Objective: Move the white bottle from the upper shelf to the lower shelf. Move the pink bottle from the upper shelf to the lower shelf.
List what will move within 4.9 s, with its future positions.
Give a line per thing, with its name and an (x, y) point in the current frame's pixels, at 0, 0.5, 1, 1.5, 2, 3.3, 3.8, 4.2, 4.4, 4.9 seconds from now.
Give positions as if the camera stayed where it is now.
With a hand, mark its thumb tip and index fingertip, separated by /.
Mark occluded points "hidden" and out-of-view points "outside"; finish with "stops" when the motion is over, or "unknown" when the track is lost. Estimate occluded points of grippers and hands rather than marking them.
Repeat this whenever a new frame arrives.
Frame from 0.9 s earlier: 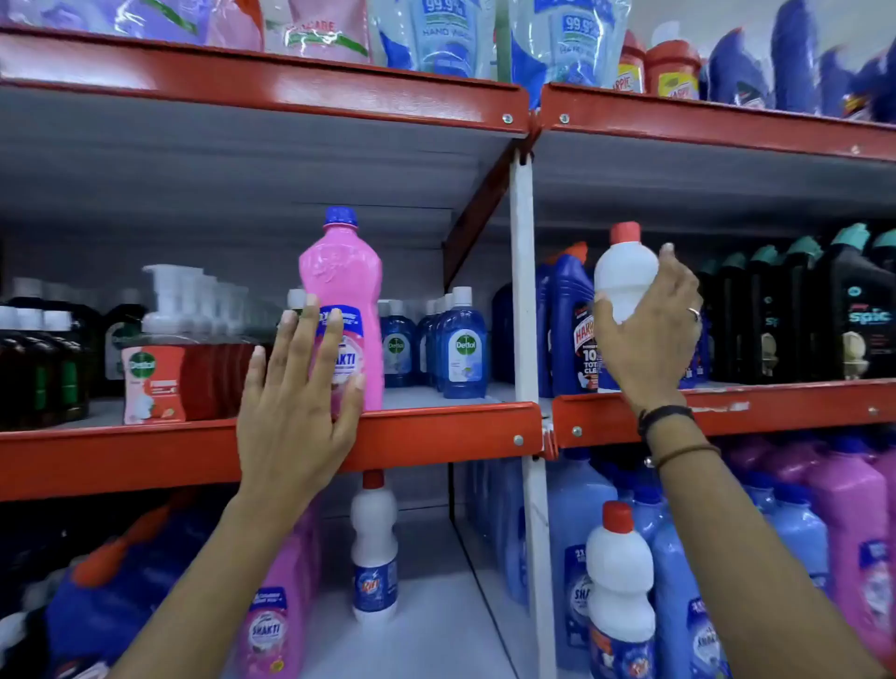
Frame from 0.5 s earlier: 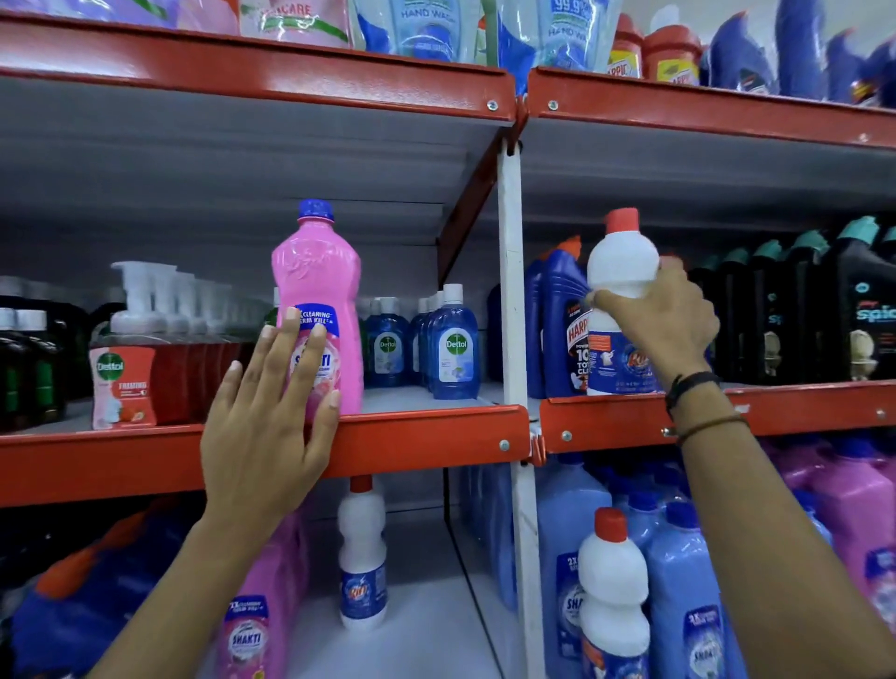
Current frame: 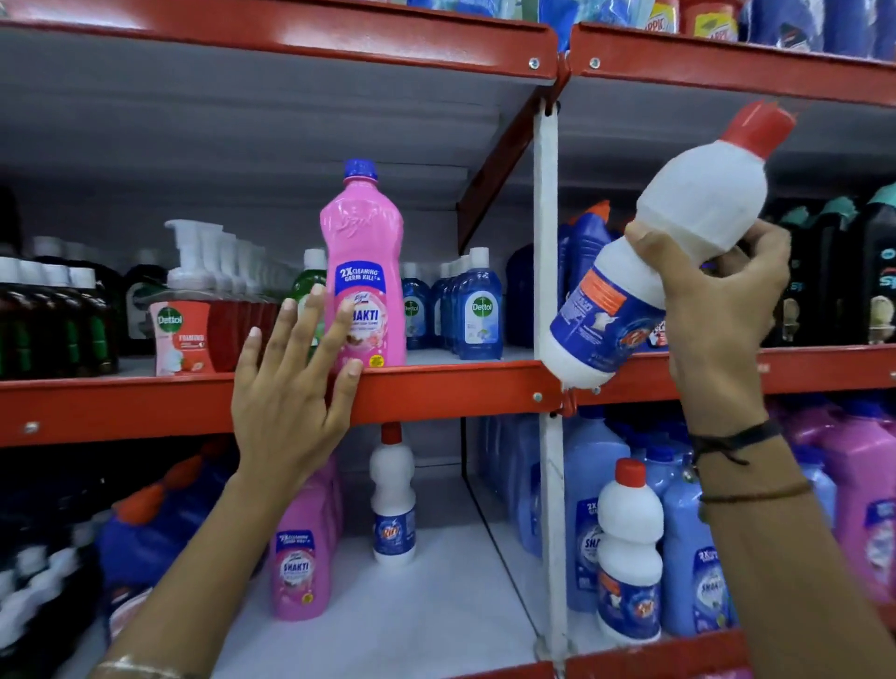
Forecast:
white bottle with red cap: (669, 249) (457, 487) (395, 522) (393, 519) (386, 521) (372, 511) stops
white bottle with red cap: (629, 552) (629, 552) (629, 552) (629, 552) (629, 552) (527, 548) (394, 564) (382, 559) (361, 566) (361, 566)
left hand: (352, 358)/(339, 301) (341, 368)/(335, 316) (341, 368)/(335, 316) (340, 367)/(333, 316) (339, 369)/(334, 317) (338, 368)/(330, 318) (340, 371)/(331, 319) (341, 374)/(332, 321) (316, 383)/(300, 318) (236, 386)/(208, 323)
right hand: (634, 221)/(717, 215) (426, 491)/(496, 453) (366, 520)/(421, 493) (363, 513)/(418, 496) (361, 511)/(432, 488) (492, 532)/(573, 515) (363, 553)/(428, 530) (350, 559)/(419, 530) (379, 516)/(446, 489) (301, 280)/(415, 251)

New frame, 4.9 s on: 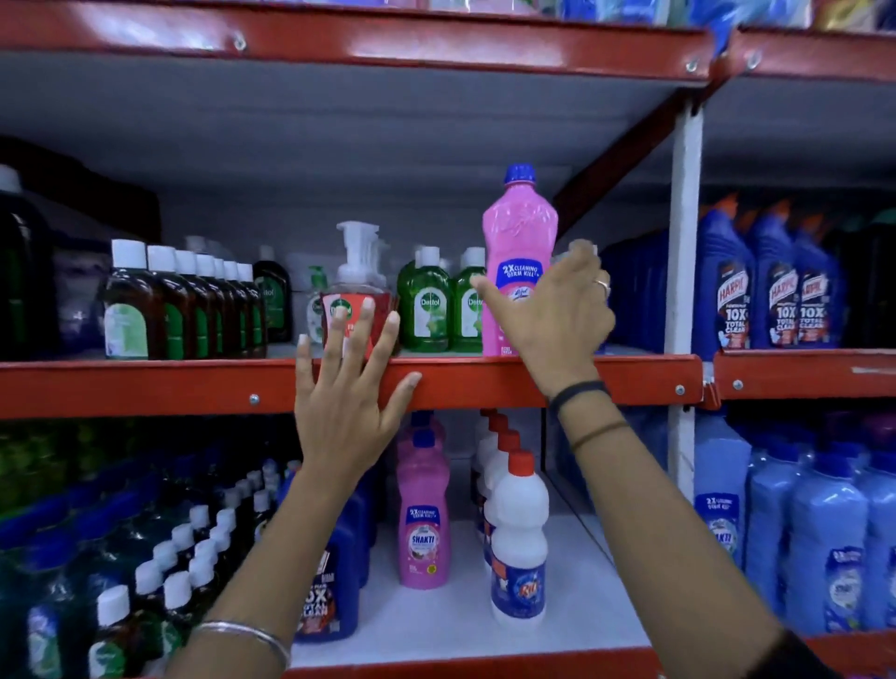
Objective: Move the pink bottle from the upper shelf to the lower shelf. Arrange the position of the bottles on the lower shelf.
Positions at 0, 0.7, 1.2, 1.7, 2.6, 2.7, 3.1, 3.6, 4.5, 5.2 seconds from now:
pink Shakti bottle with blue cap: (518, 263) (618, 265) (454, 504) (423, 535) stops
left hand: (412, 369)/(386, 313) (411, 366)/(389, 314) (392, 369)/(393, 322) (389, 368)/(392, 323) (441, 479)/(439, 430) (470, 524)/(473, 481) (494, 555)/(503, 531) (483, 544)/(492, 524) (371, 551)/(389, 515) (382, 556)/(395, 511)
right hand: (475, 275)/(573, 248) (561, 276)/(627, 278) (410, 519)/(483, 498) (388, 542)/(451, 528) (531, 565)/(538, 560) (569, 560)/(554, 553) (601, 539)/(540, 541) (604, 538)/(544, 541) (493, 543)/(443, 540) (489, 549)/(449, 538)

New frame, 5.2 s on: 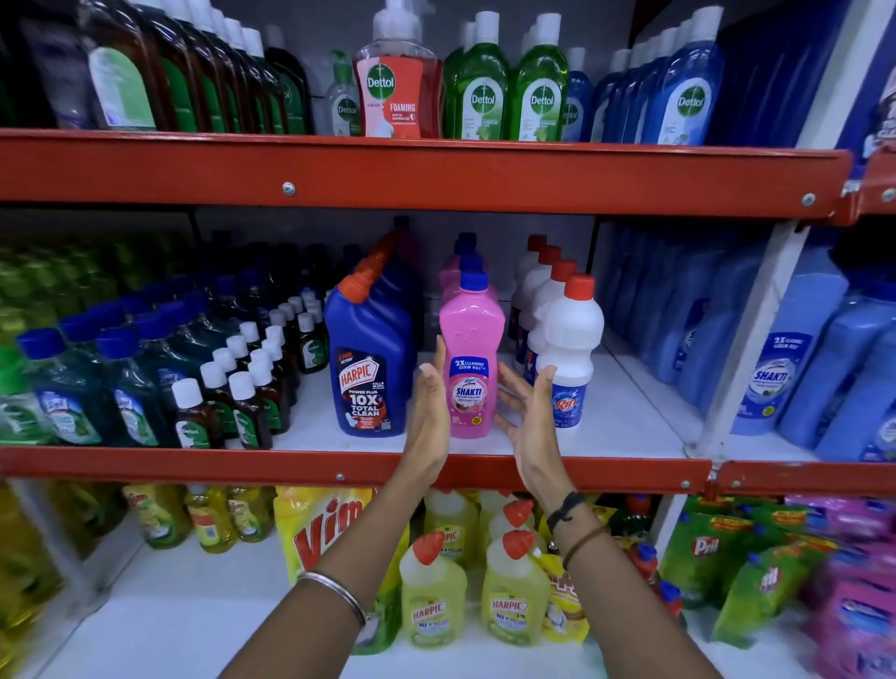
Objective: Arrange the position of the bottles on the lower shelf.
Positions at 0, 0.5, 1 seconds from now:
left hand: (437, 363)/(443, 330) (296, 375)/(303, 334) (302, 368)/(327, 335)
right hand: (540, 367)/(495, 360) (409, 366)/(403, 353) (420, 361)/(404, 357)

